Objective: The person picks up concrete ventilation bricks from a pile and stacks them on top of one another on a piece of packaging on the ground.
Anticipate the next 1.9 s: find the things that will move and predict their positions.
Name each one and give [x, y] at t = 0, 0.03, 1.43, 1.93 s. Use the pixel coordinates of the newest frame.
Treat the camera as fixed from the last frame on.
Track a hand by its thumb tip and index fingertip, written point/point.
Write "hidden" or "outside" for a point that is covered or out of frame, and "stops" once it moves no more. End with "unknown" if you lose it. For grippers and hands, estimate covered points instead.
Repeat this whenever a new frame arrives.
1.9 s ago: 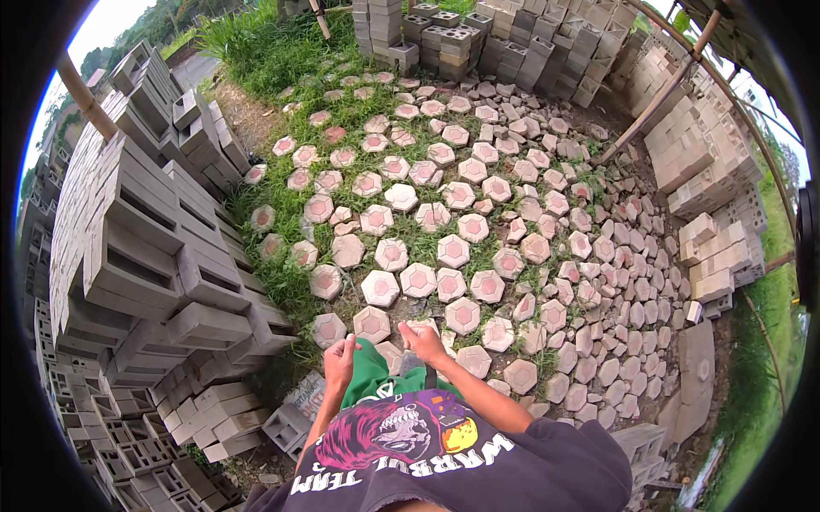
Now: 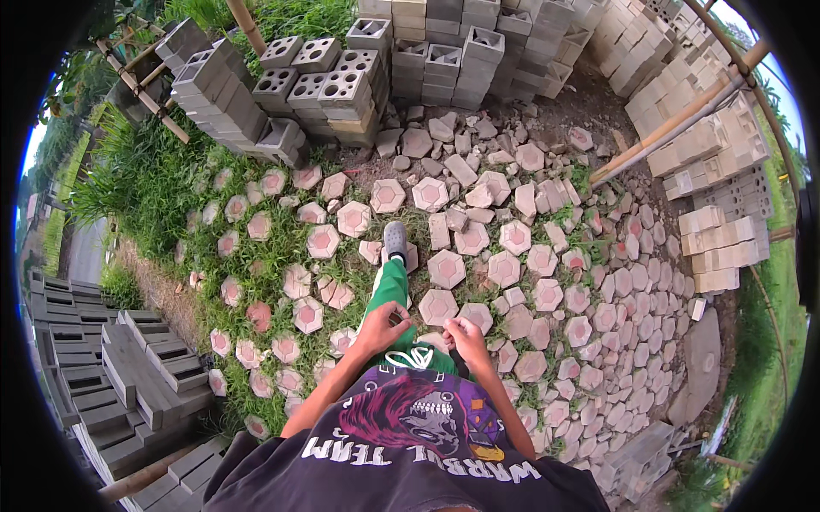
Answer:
left hand: [412, 312]/[405, 309] [415, 297]/[408, 293] [450, 80]/[448, 87] [448, 63]/[448, 74]
right hand: [453, 312]/[449, 319] [458, 299]/[454, 306] [469, 82]/[472, 89] [456, 48]/[460, 49]

